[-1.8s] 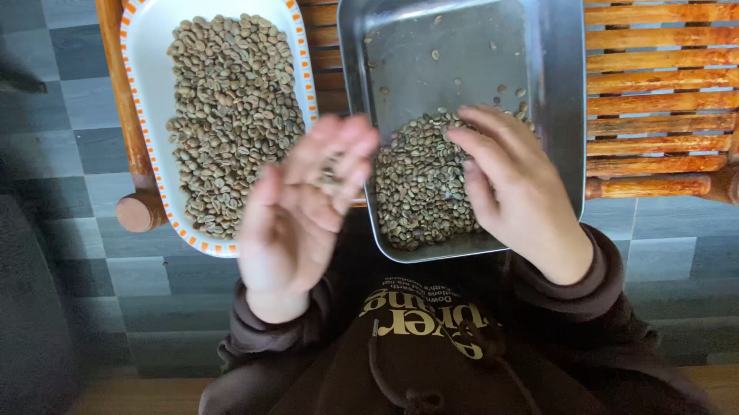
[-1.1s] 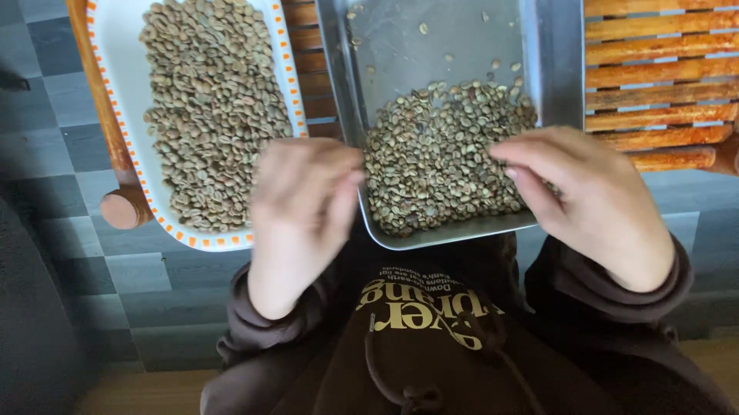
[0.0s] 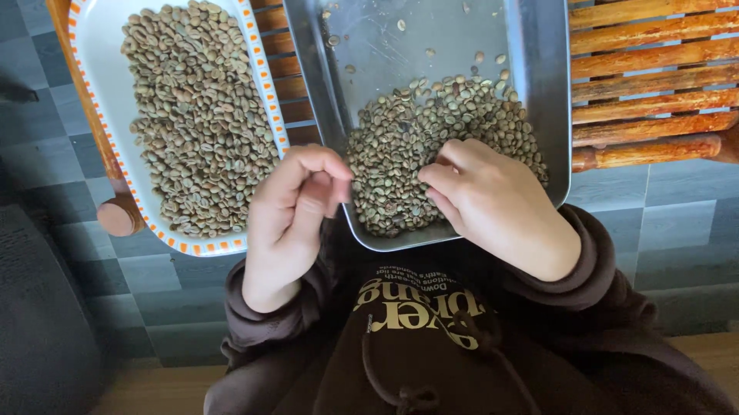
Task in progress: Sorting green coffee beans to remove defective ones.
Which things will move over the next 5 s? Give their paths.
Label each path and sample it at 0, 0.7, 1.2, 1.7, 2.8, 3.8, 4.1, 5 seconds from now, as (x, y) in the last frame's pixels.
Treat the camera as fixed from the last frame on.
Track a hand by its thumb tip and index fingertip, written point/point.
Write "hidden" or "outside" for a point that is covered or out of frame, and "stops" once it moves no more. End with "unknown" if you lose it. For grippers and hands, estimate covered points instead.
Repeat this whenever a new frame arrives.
left hand: (329, 184)/(351, 175) (358, 181)/(354, 169) (358, 168)/(361, 166) (379, 166)/(379, 164) (389, 161)/(391, 162) (371, 161)/(372, 160) (382, 154)/(384, 156) (405, 158)/(405, 156)
right hand: (436, 186)/(434, 183) (405, 194)/(404, 192) (451, 169)/(444, 170) (440, 168)/(439, 163) (469, 161)/(455, 151) (435, 186)/(436, 184) (483, 150)/(478, 144) (442, 183)/(440, 168)

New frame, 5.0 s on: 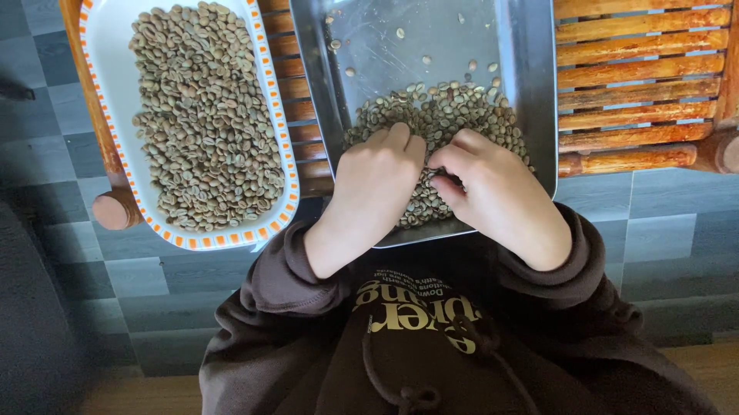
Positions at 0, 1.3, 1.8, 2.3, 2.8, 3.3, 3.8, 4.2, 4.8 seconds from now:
left hand: (406, 159)/(407, 158) (394, 159)/(394, 157) (328, 158)/(351, 142) (381, 185)/(380, 186) (384, 176)/(387, 179) (374, 193)/(375, 186) (401, 183)/(403, 186) (368, 173)/(368, 156) (366, 177)/(368, 178)
right hand: (441, 185)/(440, 170) (432, 167)/(427, 159) (420, 194)/(410, 183) (447, 164)/(440, 152) (447, 192)/(440, 188) (421, 183)/(420, 184) (494, 166)/(481, 157) (433, 201)/(426, 192) (435, 181)/(443, 180)

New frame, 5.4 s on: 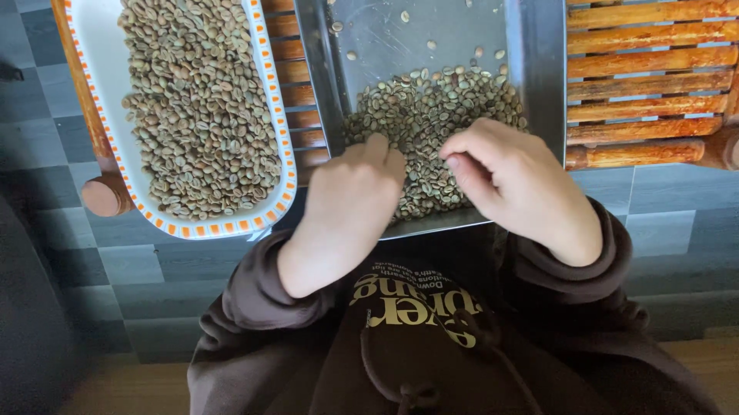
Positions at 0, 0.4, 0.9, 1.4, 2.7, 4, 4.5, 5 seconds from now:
left hand: (376, 170)/(379, 171) (342, 178)/(346, 174) (334, 161)/(333, 162) (336, 160)/(333, 157) (118, 184)/(143, 104) (381, 167)/(387, 155) (363, 172)/(379, 147) (417, 185)/(423, 161)
right hand: (453, 161)/(452, 159) (400, 191)/(391, 180) (377, 194)/(369, 191) (374, 202)/(365, 199) (517, 142)/(504, 101) (415, 172)/(402, 150) (431, 170)/(433, 164) (436, 183)/(438, 166)

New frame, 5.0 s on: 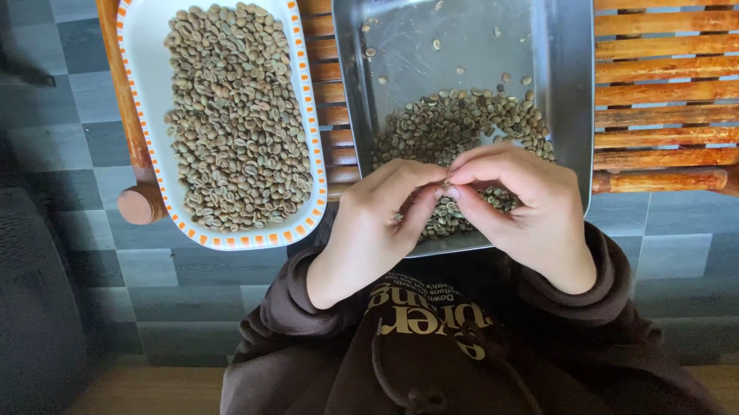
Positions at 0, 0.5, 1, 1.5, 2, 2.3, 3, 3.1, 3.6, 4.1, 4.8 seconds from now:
left hand: (434, 196)/(442, 173) (436, 202)/(442, 185) (363, 168)/(361, 157) (358, 172)/(362, 157) (421, 208)/(423, 197) (419, 207)/(420, 202) (396, 197)/(414, 167) (392, 195)/(410, 168) (406, 210)/(417, 197) (416, 223)/(414, 223) (381, 188)/(384, 180)
right hand: (453, 194)/(456, 178) (454, 199)/(457, 187) (529, 128)/(509, 74) (450, 204)/(412, 204) (487, 181)/(474, 169) (455, 212)/(453, 198) (455, 202)/(445, 196) (440, 213)/(432, 201) (469, 191)/(471, 196) (511, 173)/(501, 166) (470, 184)/(468, 179)

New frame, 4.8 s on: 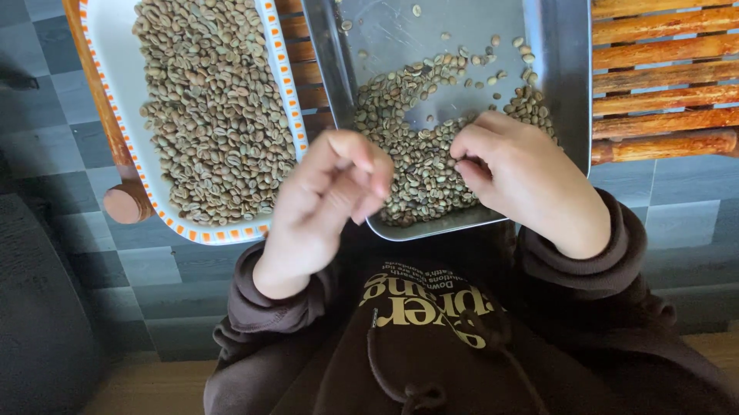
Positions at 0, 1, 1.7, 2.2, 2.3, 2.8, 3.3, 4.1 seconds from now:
left hand: (368, 177)/(369, 168) (381, 166)/(383, 118) (210, 173)/(258, 138) (394, 271)/(392, 252) (394, 280)/(407, 249) (373, 230)/(370, 217) (415, 182)/(421, 176) (365, 163)/(389, 146)
right hand: (466, 166)/(464, 161) (462, 172)/(471, 175) (498, 155)/(457, 112) (460, 74)/(409, 61) (428, 98)/(382, 87) (529, 171)/(471, 177) (470, 172)/(459, 155) (453, 157)/(440, 152)

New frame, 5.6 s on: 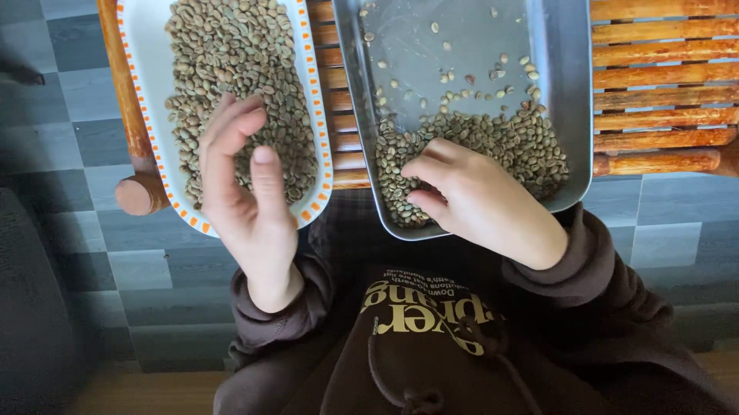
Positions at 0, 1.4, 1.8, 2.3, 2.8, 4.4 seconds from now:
left hand: (271, 144)/(269, 116) (426, 155)/(433, 143) (441, 157)/(457, 136) (450, 176)/(461, 131) (417, 135)/(473, 127) (252, 161)/(214, 98)
right hand: (414, 195)/(408, 179) (529, 143)/(523, 131) (494, 157)/(487, 145) (511, 149)/(492, 139) (531, 176)/(469, 132) (633, 103)/(652, 50)

